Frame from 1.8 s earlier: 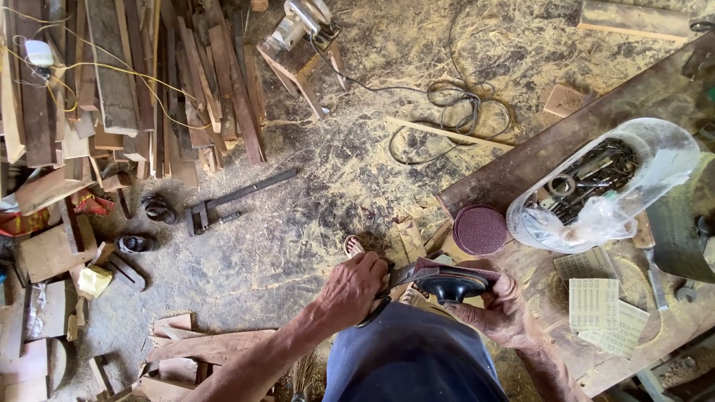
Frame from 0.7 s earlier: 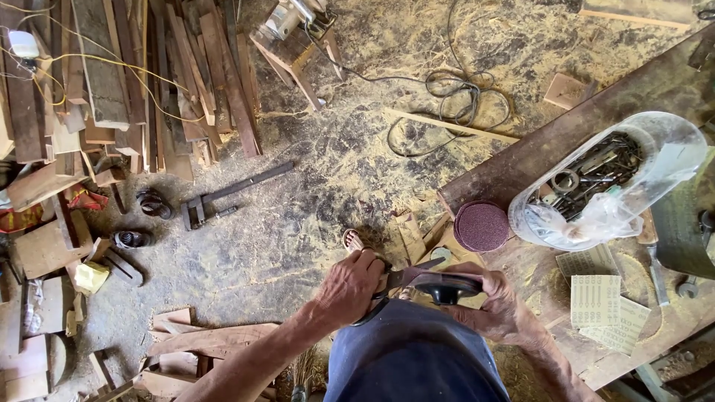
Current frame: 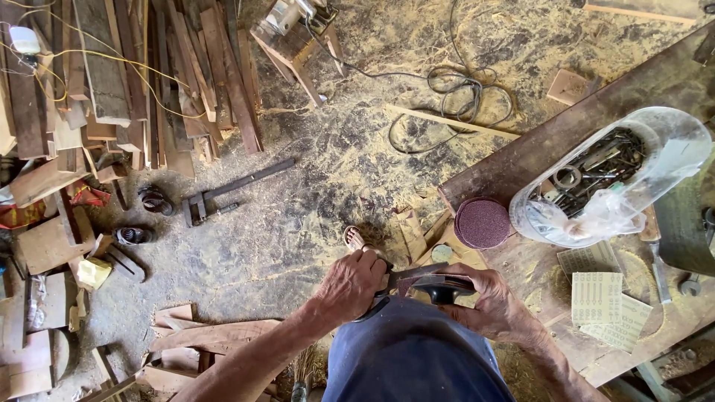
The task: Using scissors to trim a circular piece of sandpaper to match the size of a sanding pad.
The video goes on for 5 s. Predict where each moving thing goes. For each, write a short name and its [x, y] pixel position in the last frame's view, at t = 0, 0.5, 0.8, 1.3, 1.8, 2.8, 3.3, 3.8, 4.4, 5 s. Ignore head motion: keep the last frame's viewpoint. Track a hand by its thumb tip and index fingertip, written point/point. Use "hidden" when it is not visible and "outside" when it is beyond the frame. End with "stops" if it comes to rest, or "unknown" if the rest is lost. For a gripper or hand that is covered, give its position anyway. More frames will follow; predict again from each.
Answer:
black-handled metal scissors: [393, 279] [405, 277] [390, 277] [401, 283] [401, 284] [390, 262] [422, 277] [408, 269] [418, 265] [415, 260]
round black sanding pad: [442, 288] [441, 281] [453, 278] [448, 287] [448, 289] [464, 240] [480, 236] [487, 239] [476, 251] [475, 252]
maroon sandpaper piece: [438, 276] [441, 265] [459, 263] [451, 274] [452, 275] [472, 218] [477, 211] [484, 210] [475, 226] [473, 230]
left hand: [390, 272]/[378, 275] [407, 284]/[401, 261] [382, 288]/[377, 268] [402, 293]/[390, 276] [395, 277]/[386, 283] [413, 274]/[407, 271] [430, 297]/[429, 284] [421, 282]/[407, 268] [416, 273]/[411, 260] [403, 267]/[405, 253]
right hand: [434, 305]/[429, 280] [432, 300]/[428, 268] [444, 295]/[442, 267] [440, 303]/[431, 275] [440, 304]/[425, 275] [459, 266]/[480, 227] [475, 266]/[501, 228] [489, 266]/[509, 227] [476, 276]/[496, 233] [481, 277]/[499, 251]

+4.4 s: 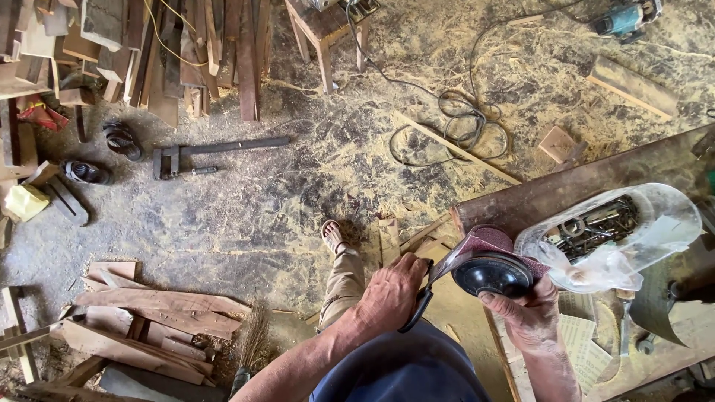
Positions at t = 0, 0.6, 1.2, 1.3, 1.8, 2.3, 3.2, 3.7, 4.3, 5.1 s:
black-handled metal scissors: [431, 277] [429, 271] [422, 272] [420, 273] [412, 278] [410, 282] [417, 284] [421, 283] [416, 278] [412, 279]
round black sanding pad: [492, 276] [486, 276] [485, 282] [478, 287] [467, 293] [454, 299] [473, 275] [476, 272] [472, 276] [465, 286]
maroon sandpaper piece: [496, 252] [487, 255] [485, 260] [478, 267] [463, 276] [447, 285] [463, 252] [465, 250] [460, 257] [450, 271]
left hand: [429, 284]/[423, 271] [416, 276]/[420, 262] [407, 265]/[409, 262] [408, 264]/[410, 260] [397, 264]/[398, 266] [397, 269]/[396, 267] [416, 285]/[410, 278] [420, 276]/[415, 273] [416, 277]/[408, 271] [402, 273]/[397, 276]
right hand: [485, 299]/[517, 263] [485, 301]/[512, 280] [480, 309]/[496, 281] [471, 309]/[484, 277] [461, 316]/[469, 277] [447, 317]/[440, 290] [477, 295]/[491, 261] [473, 293]/[492, 266] [468, 295]/[482, 267] [461, 305]/[465, 277]

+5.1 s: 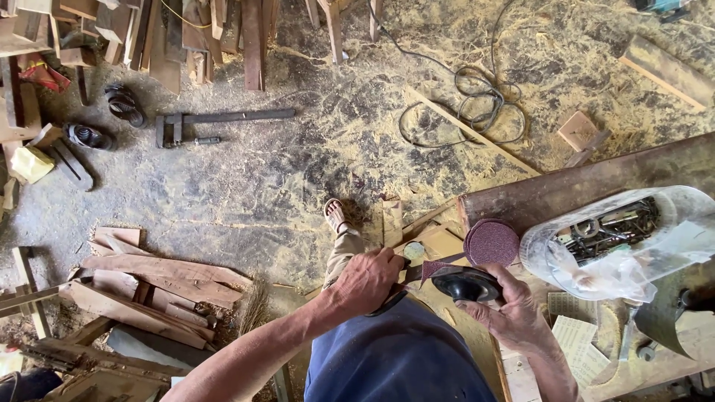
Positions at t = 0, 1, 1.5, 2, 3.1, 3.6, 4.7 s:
black-handled metal scissors: [410, 274] [388, 260] [431, 267] [424, 267] [354, 248] [515, 309] [260, 261]
round black sanding pad: [466, 285] [464, 269] [451, 290] [445, 304] [364, 286] [485, 323] [418, 307]
maroon sandpaper piece: [451, 269] [467, 259] [458, 284] [463, 283] [498, 246] stops
maroon sandpaper piece with pale printed back: [574, 338] [574, 338] [574, 338] [574, 338] [607, 375] [515, 324] [427, 298]
left hand: [401, 267]/[395, 268] [416, 279]/[396, 281] [466, 295]/[454, 275] [449, 293]/[444, 289] [367, 274]/[372, 268] [500, 331]/[499, 284] [264, 246]/[265, 246]
right hand: [459, 304]/[466, 275] [459, 284]/[469, 261] [463, 283]/[460, 288] [490, 282]/[487, 284] [594, 335]/[596, 322] [521, 338]/[499, 295] [453, 326]/[426, 286]

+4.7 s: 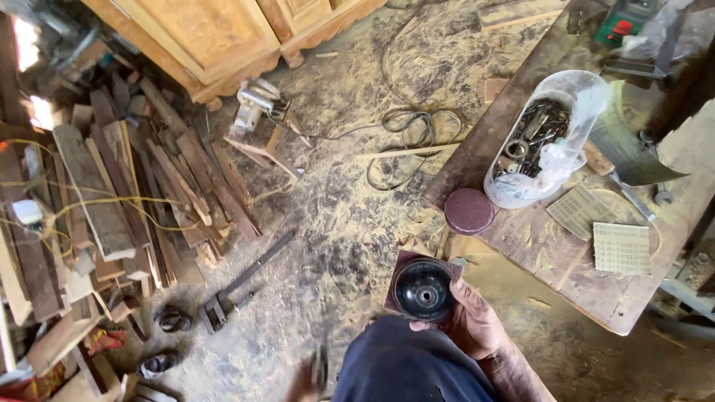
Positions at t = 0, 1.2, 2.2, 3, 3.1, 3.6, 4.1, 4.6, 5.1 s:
black-handled metal scissors: [322, 360] [342, 289] [346, 317] [374, 317] stops
round black sanding pad: [425, 290] [390, 297] [419, 285] [424, 303] [431, 302] [423, 303] [424, 302] [417, 306] [410, 317]
maroon sandpaper piece with pale printed back: [423, 279] [391, 287] [412, 272] [419, 284] [426, 283] [416, 286] [417, 285] [408, 290] [396, 306]
left hand: [317, 344]/[318, 345] [362, 294]/[339, 284] [359, 331]/[348, 336] [358, 336]/[367, 322] [358, 329]/[368, 317] [359, 318]/[366, 312] [359, 312]/[361, 306] [351, 309]/[354, 311] [354, 308]/[357, 305]
right hand: [452, 284]/[423, 274] [418, 273]/[389, 274] [416, 303]/[424, 278] [427, 328]/[426, 284] [432, 329]/[435, 286] [424, 330]/[423, 289] [429, 326]/[424, 291] [415, 328]/[408, 294] [408, 341]/[397, 313]

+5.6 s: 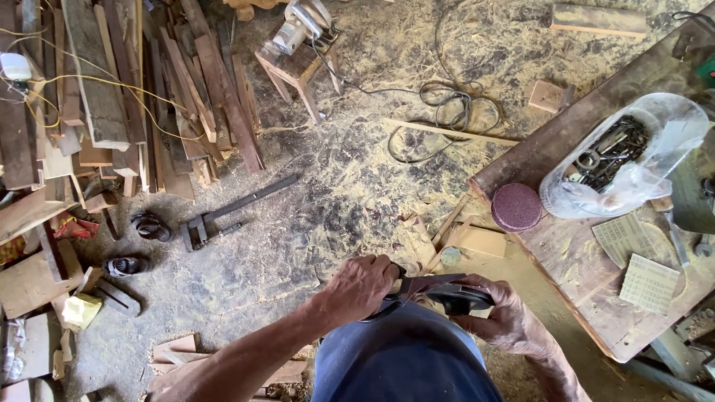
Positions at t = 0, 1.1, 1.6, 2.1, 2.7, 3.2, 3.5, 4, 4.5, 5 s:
black-handled metal scissors: [404, 286] [402, 266] [410, 268] [406, 272] [400, 278] [402, 279] [402, 282] [397, 277] [386, 248] [411, 261]
round black sanding pad: [457, 298] [458, 266] [468, 272] [465, 278] [463, 286] [457, 293] [457, 294] [456, 288] [453, 258] [467, 265]
maroon sandpaper piece with pale printed back: [445, 285] [460, 243] [474, 253] [472, 260] [464, 268] [450, 278] [451, 279] [460, 275] [459, 235] [469, 245]
left hand: [385, 275]/[385, 277] [429, 271]/[417, 267] [395, 273]/[401, 267] [391, 268]/[395, 268] [386, 274]/[386, 275] [385, 272]/[388, 272] [386, 275]/[388, 275] [389, 290]/[386, 279] [429, 260]/[424, 268] [400, 269]/[402, 254]
right hand: [449, 320]/[441, 289] [457, 287]/[467, 267] [464, 298]/[476, 261] [461, 304]/[467, 263] [457, 307]/[453, 272] [452, 312]/[449, 279] [450, 313]/[442, 282] [444, 310]/[436, 280] [469, 293]/[464, 249] [462, 290]/[479, 256]

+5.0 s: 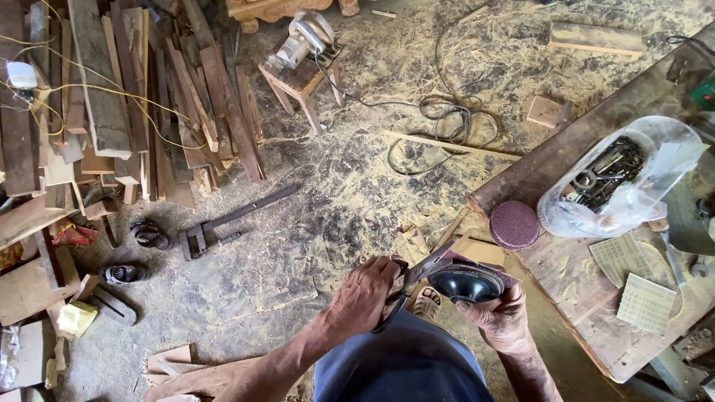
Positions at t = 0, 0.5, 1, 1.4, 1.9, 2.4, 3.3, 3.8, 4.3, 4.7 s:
black-handled metal scissors: [409, 278] [403, 282] [400, 288] [398, 292] [401, 299] [409, 296] [410, 294] [404, 293] stops
round black sanding pad: [465, 284] [461, 289] [461, 297] [458, 307] [458, 318] [449, 309] [471, 299] [469, 302] [464, 303] [463, 303]
maroon sandpaper piece with pale printed back: [467, 264] [461, 272] [462, 279] [452, 291] [453, 304] [453, 290] [467, 276] [460, 280] [454, 284] [450, 286]
left hand: [398, 286]/[400, 271] [381, 278]/[390, 281] [377, 281]/[386, 283] [378, 288]/[383, 286] [383, 288]/[385, 290] [431, 306]/[421, 298] [387, 297]/[397, 294] [391, 291]/[391, 289] [382, 289]/[385, 294] [381, 291]/[386, 290]
right hand: [459, 308]/[477, 274] [455, 314]/[457, 273] [454, 318]/[454, 283] [449, 326]/[443, 295] [444, 343]/[427, 315] [449, 335]/[441, 294] [466, 326]/[478, 288] [463, 330]/[469, 288] [460, 330]/[461, 287] [456, 327]/[453, 290]

